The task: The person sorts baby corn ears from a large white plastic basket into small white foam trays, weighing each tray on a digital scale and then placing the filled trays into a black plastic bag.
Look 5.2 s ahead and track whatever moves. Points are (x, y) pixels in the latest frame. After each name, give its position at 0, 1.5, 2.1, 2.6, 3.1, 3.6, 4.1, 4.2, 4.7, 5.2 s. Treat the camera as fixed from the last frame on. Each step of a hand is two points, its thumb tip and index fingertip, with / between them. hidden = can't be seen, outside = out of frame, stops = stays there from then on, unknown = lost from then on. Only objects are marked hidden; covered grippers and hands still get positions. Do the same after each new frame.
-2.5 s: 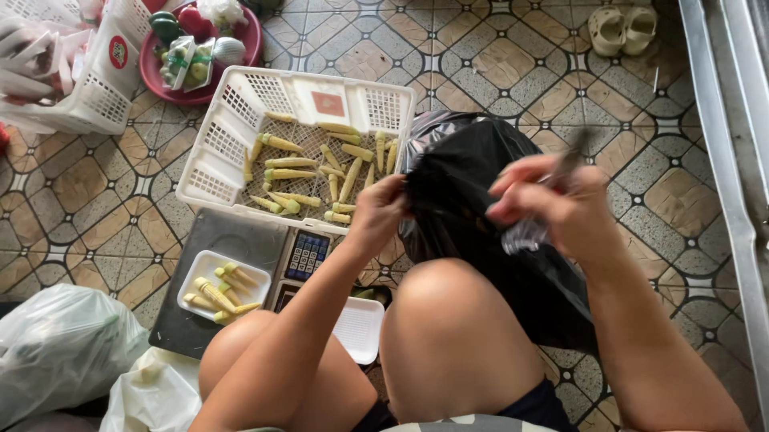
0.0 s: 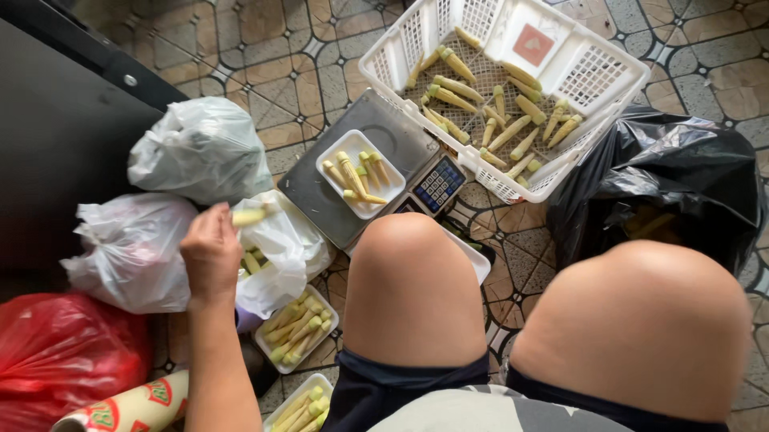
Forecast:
black plastic bag: (658, 186) (669, 204) (682, 213) (765, 120) (694, 124) (717, 188) (717, 188) (717, 188) (717, 194) (705, 195)
small red-handled knife: hidden outside outside outside outside outside outside outside (743, 151) outside
pale yellow baby corn ear: (246, 216) hidden (636, 231) outside outside (719, 64) (697, 48) (679, 62) (643, 48) (682, 35)
left hand: (231, 215)/(233, 208) (576, 273)/(580, 266) (605, 218)/(604, 217) outside (728, 168)/(739, 135) (697, 94)/(696, 86) (688, 60)/(697, 73) (672, 70)/(672, 92) (634, 44)/(662, 63) (697, 71)/(681, 34)

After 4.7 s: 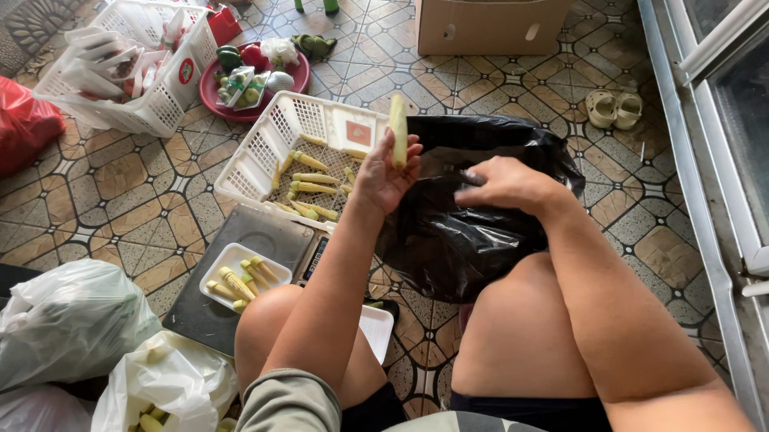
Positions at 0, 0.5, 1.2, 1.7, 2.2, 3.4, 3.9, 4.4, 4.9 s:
small red-handled knife: (473, 179) (462, 186) (481, 142) (483, 161) (489, 164) (491, 165) (489, 170) stops
pale yellow baby corn ear: (398, 132) (402, 124) (419, 143) (444, 148) (448, 154) (453, 162) (452, 166) (445, 161) (446, 157)
left hand: (390, 131)/(415, 138) (420, 142)/(403, 123) (407, 120)/(412, 114) (464, 162)/(447, 136) (459, 171)/(445, 144) (459, 162)/(454, 161) (457, 166)/(455, 167) (456, 176)/(443, 158) (456, 166)/(443, 154)
right hand: (460, 201)/(467, 196) (444, 209)/(439, 192) (463, 146)/(457, 142) (471, 149)/(458, 134) (471, 146)/(460, 143) (477, 156)/(464, 149) (474, 161)/(464, 158) (472, 159)/(463, 162) (467, 152)/(456, 152)

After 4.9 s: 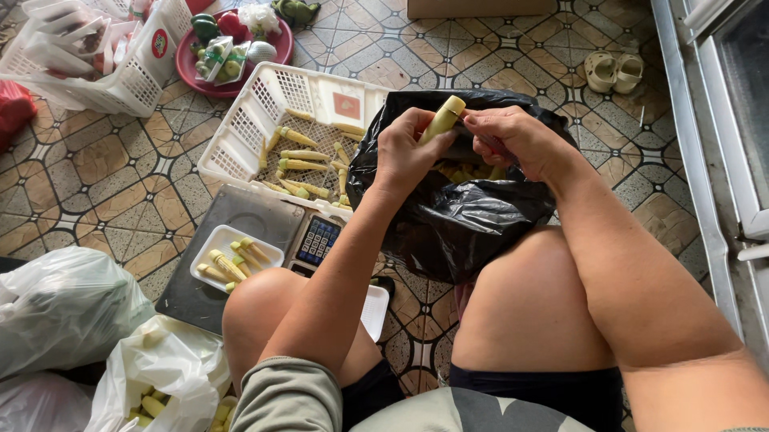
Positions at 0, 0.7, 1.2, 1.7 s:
right hand: (463, 116)/(451, 117) (473, 117)/(456, 110) (476, 113)/(457, 103) (479, 118)/(461, 99)

